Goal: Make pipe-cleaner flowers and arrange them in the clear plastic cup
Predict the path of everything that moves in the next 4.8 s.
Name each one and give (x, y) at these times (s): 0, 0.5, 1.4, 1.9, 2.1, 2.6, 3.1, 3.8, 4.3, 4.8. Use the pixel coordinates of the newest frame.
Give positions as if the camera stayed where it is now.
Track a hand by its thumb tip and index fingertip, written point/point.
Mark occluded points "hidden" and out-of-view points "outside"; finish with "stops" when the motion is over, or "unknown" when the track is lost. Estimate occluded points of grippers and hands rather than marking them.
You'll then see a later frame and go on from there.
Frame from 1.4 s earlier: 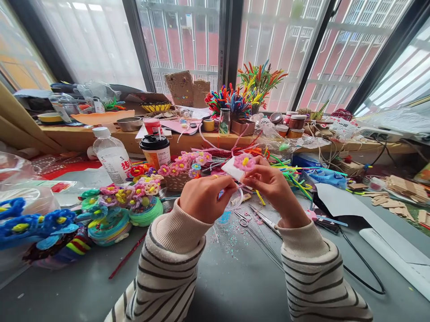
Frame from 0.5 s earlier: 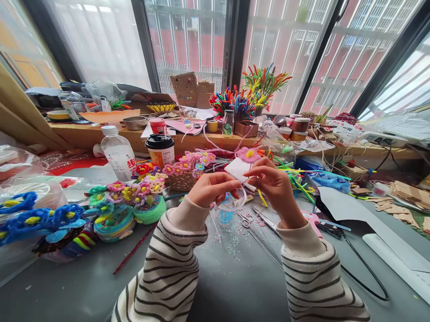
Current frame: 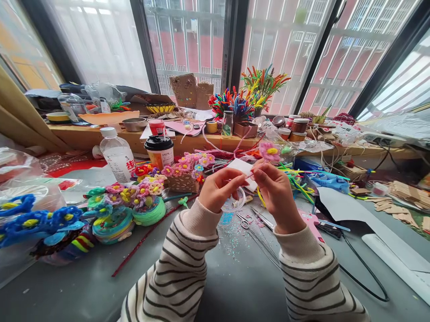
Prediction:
pink pipe-cleaner flower on a wire stem: (270, 152) (265, 148) (275, 140) (273, 144) (266, 141) (263, 134) (258, 154) (207, 160) (208, 161) (211, 161)
left hand: (248, 181)/(246, 181) (247, 180)/(249, 178) (258, 185)/(255, 185) (263, 188)/(259, 190) (253, 183)/(250, 183) (249, 180)/(245, 181) (223, 169)/(218, 170) (217, 185)/(213, 185) (220, 186)/(216, 182) (224, 188)/(220, 186)
right hand: (255, 172)/(255, 175) (254, 170)/(254, 173) (264, 166)/(261, 168) (263, 166)/(260, 170) (261, 168)/(257, 165) (257, 171)/(254, 169) (252, 168)/(246, 171) (229, 194)/(232, 184) (230, 193)/(232, 186) (235, 188)/(236, 190)

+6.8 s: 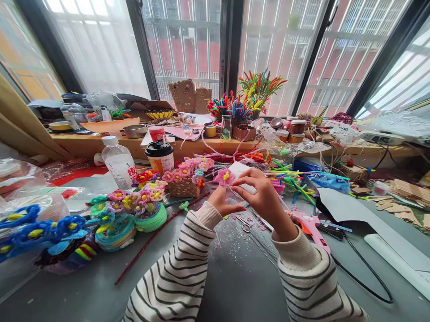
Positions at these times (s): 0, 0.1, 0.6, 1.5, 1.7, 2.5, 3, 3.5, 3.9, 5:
pink pipe-cleaner flower on a wire stem: (225, 177) (225, 177) (224, 177) (240, 188) (229, 184) (253, 158) (248, 160) (222, 177) (231, 182) (219, 186)
clear plastic cup with blue print: (233, 195) (233, 195) (232, 194) (228, 178) (228, 178) (239, 184) (244, 190) (234, 193) stops
left hand: (247, 210)/(240, 182) (247, 209)/(240, 182) (247, 209)/(240, 184) (241, 196)/(226, 170) (239, 195)/(225, 173) (246, 204)/(233, 172) (250, 210)/(239, 175) (247, 206)/(236, 179) (246, 206)/(233, 176) (246, 207)/(236, 179)
right hand: (232, 188)/(231, 187) (232, 188)/(232, 187) (232, 188)/(233, 188) (252, 172)/(251, 169) (242, 184)/(240, 174) (245, 174)/(246, 178) (243, 176)/(243, 177) (232, 186)/(232, 187) stops

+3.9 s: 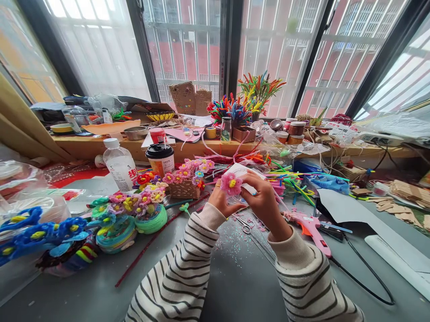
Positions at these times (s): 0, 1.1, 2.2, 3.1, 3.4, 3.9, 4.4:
pink pipe-cleaner flower on a wire stem: (231, 183) (220, 187) (265, 144) (249, 151) (253, 154) (260, 154) (259, 153)
clear plastic cup with blue print: (234, 196) (233, 195) (213, 200) (210, 201) stops
left hand: (246, 207)/(234, 178) (246, 208)/(236, 181) (210, 211)/(201, 179) (252, 199)/(248, 198) (256, 207)/(252, 206) (258, 213)/(249, 211) (258, 205)/(258, 202)
right hand: (234, 187)/(232, 189) (234, 189)/(230, 188) (254, 179)/(255, 177) (245, 183)/(245, 182) (250, 180)/(247, 186) (253, 178)/(252, 182) (256, 174)/(255, 175)

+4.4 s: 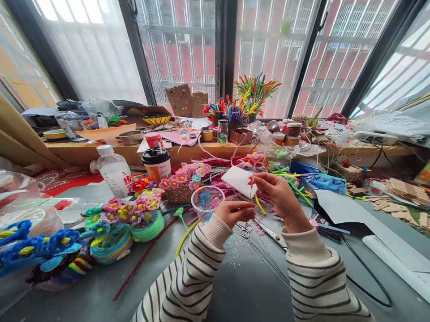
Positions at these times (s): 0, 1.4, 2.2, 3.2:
pink pipe-cleaner flower on a wire stem: (255, 157) (256, 170) (246, 175) (248, 178)
left hand: (255, 210)/(255, 207) (257, 222)/(254, 221) (248, 213)/(249, 213) (239, 209)/(243, 208)
right hand: (253, 179)/(251, 180) (263, 171)/(256, 178) (231, 173)/(230, 174) (218, 164)/(218, 161)

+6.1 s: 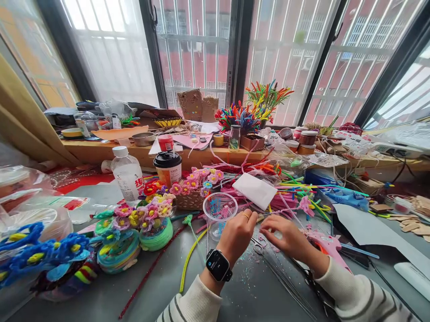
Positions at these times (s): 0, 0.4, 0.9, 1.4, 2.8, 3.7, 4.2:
pink pipe-cleaner flower on a wire stem: (306, 206) (299, 202) (301, 203) (299, 200) (232, 165) (262, 172) (244, 163)
long pink pipe cleaner: hidden hidden hidden hidden (285, 213) (258, 234) (250, 220)
left hand: (254, 220)/(256, 220) (251, 218)/(255, 216) (250, 218)/(254, 215) (249, 218)/(253, 215) (256, 216)/(256, 210) (264, 222)/(254, 230) (256, 216)/(243, 225)
right hand: (261, 229)/(260, 233) (253, 166)/(247, 163) (241, 170)/(242, 169) (242, 162)/(243, 167) (329, 235)/(318, 236) (271, 210)/(269, 218) (296, 214)/(291, 215)

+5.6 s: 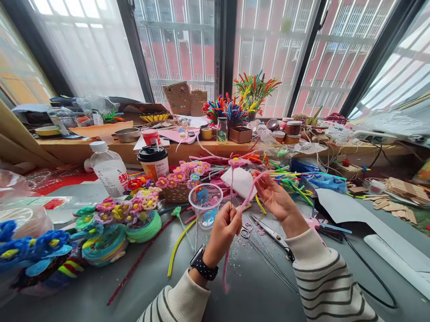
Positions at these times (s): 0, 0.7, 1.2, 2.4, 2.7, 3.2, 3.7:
pink pipe-cleaner flower on a wire stem: (236, 162) (215, 160) (230, 161) (254, 168) (256, 171) (261, 177) (266, 174)
long pink pipe cleaner: (239, 212) (230, 223) (238, 218) (268, 245) (265, 246) (266, 255) (260, 254)
left hand: (244, 210)/(232, 220) (238, 205)/(228, 215) (245, 210)/(233, 220) (240, 209)/(244, 216) (243, 210)/(245, 210) (239, 193)/(237, 209) (241, 195)/(238, 217)
right hand: (264, 173)/(263, 173) (257, 190)/(249, 183) (271, 173)/(268, 174) (245, 192)/(242, 191) (245, 195)/(245, 195) (243, 204)/(245, 204) (249, 210)/(248, 201)

